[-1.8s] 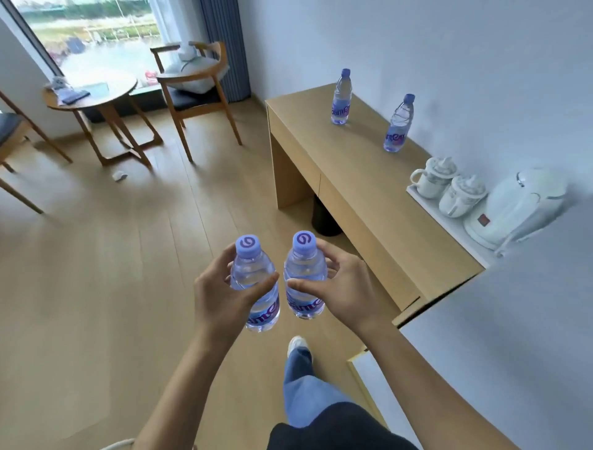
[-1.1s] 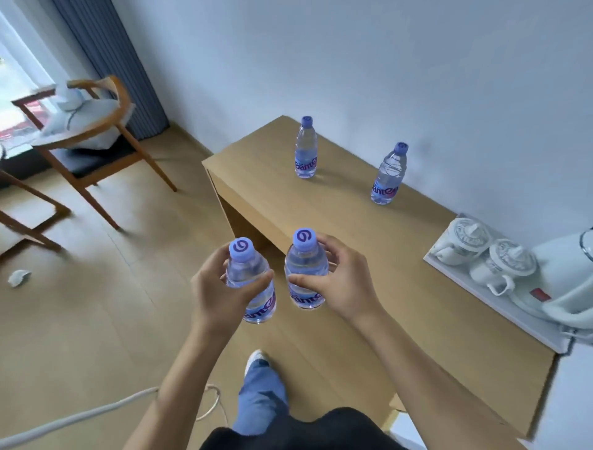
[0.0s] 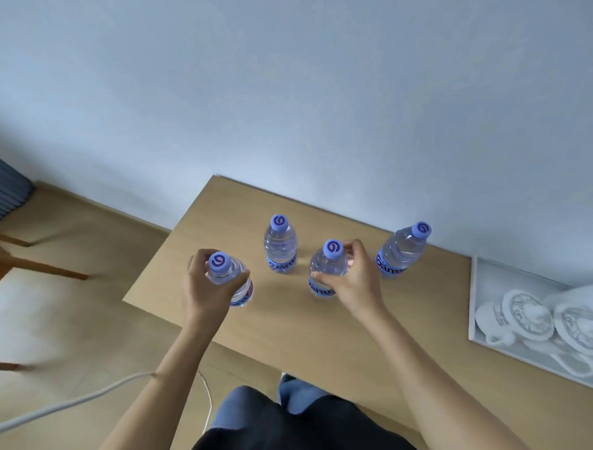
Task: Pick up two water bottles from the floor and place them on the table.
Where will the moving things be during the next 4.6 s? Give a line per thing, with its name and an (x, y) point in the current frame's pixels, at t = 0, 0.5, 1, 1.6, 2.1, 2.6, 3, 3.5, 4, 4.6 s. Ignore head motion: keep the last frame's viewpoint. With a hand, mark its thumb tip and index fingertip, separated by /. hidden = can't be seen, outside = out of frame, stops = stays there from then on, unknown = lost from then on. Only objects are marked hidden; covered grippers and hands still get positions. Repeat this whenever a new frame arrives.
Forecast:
clear water bottle with blue cap: (230, 278) (237, 265) (237, 266) (237, 270) (237, 270) hidden hidden hidden hidden hidden
left hand: (248, 272)/(226, 259) (251, 265)/(233, 249) (252, 268)/(235, 247) (241, 289)/(212, 263) (278, 444)/(278, 409) outside outside unknown
right hand: (311, 275)/(334, 250) (308, 272)/(331, 251) (310, 273)/(332, 252) (319, 298)/(353, 265) outside/(397, 439) outside outside unknown

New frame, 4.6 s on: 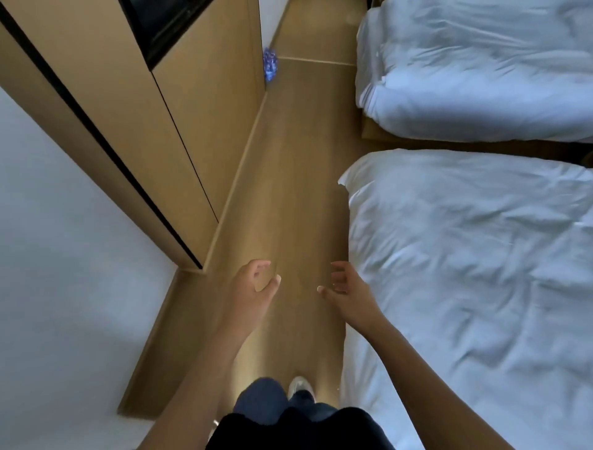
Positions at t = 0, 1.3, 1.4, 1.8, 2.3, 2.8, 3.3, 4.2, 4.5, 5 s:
left hand: (279, 273)/(272, 259) (284, 29)/(280, 29) (285, 22)/(281, 22) outside outside outside outside outside (279, 19)/(276, 23) (275, 59)/(270, 61)
right hand: (317, 286)/(331, 266) (309, 42)/(315, 40) (309, 34)/(315, 32) (306, 6)/(312, 6) outside outside outside outside (280, 14)/(276, 15) (277, 53)/(272, 52)

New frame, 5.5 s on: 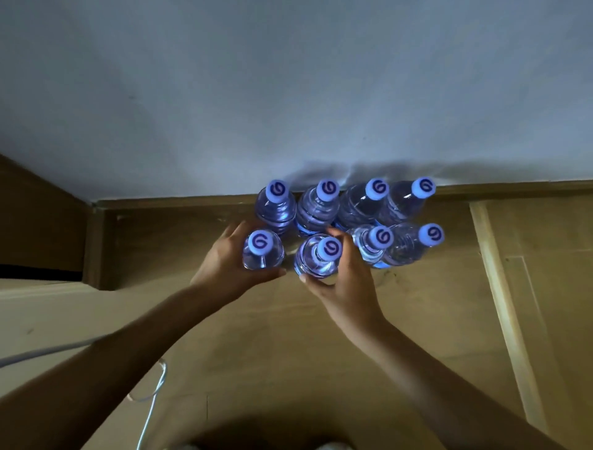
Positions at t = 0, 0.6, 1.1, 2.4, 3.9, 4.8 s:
clear water bottle with blue cap: (263, 251) (257, 276) (225, 255) hidden hidden hidden
clear water bottle with blue cap: (318, 256) (307, 277) (323, 264) hidden hidden hidden
left hand: (282, 273)/(267, 231) (281, 290)/(257, 257) (264, 254)/(246, 199) unknown
right hand: (301, 274)/(325, 232) (281, 288)/(306, 255) (294, 280)/(322, 219) unknown

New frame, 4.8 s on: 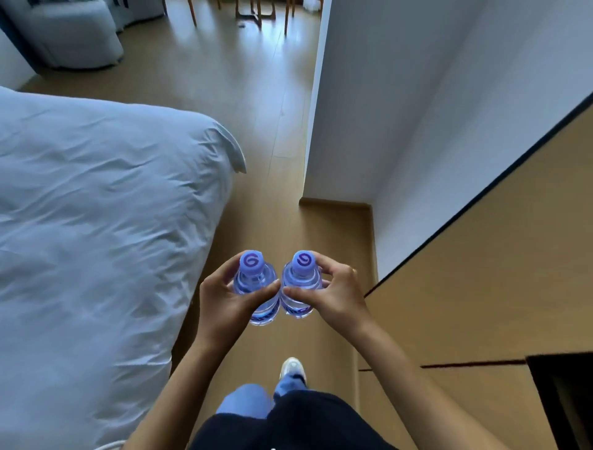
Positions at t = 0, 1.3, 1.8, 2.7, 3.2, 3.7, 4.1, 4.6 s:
clear water bottle with blue cap: (257, 288) (250, 12) outside outside outside outside outside outside
clear water bottle with blue cap: (301, 284) (270, 32) (278, 2) outside outside outside outside outside
left hand: (282, 284)/(266, 258) outside outside outside outside outside outside outside
right hand: (284, 290)/(294, 258) (260, 8)/(266, 9) outside outside outside outside outside outside

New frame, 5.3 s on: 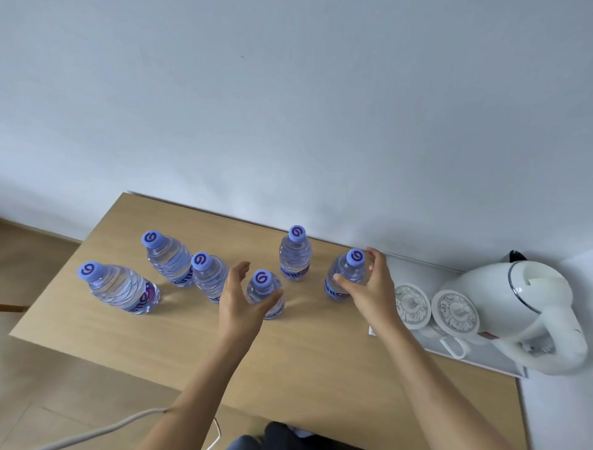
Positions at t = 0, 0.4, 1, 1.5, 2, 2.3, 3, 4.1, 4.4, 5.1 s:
left hand: (279, 292)/(251, 264) (269, 355)/(247, 317) outside outside outside unknown
right hand: (336, 276)/(362, 250) (333, 341)/(368, 313) outside outside unknown

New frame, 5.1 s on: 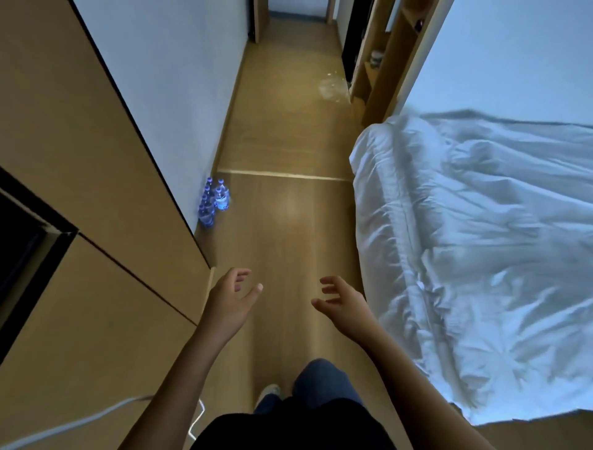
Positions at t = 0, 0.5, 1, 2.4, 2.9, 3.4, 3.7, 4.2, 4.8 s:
clear water bottle with blue cap: (222, 199) (222, 199) (222, 199) (222, 199) (222, 199) (222, 199) (222, 198) (212, 163) (204, 99)
clear water bottle with blue cap: (222, 188) (222, 188) (222, 188) (222, 188) (222, 188) (223, 189) (224, 186) (213, 152) (197, 81)
left hand: (260, 282)/(253, 270) (269, 151)/(261, 145) (249, 97)/(238, 98) (212, 148)/(207, 153) (225, 187)/(215, 192) (226, 193)/(216, 193) (227, 193)/(218, 192) (216, 152)/(206, 158) (204, 83)/(195, 87)
right hand: (310, 298)/(318, 278) (306, 153)/(308, 145) (270, 88)/(270, 86) (215, 135)/(210, 135) (226, 182)/(219, 180) (227, 194)/(219, 188) (228, 191)/(220, 184) (219, 155)/(209, 150) (205, 82)/(185, 81)

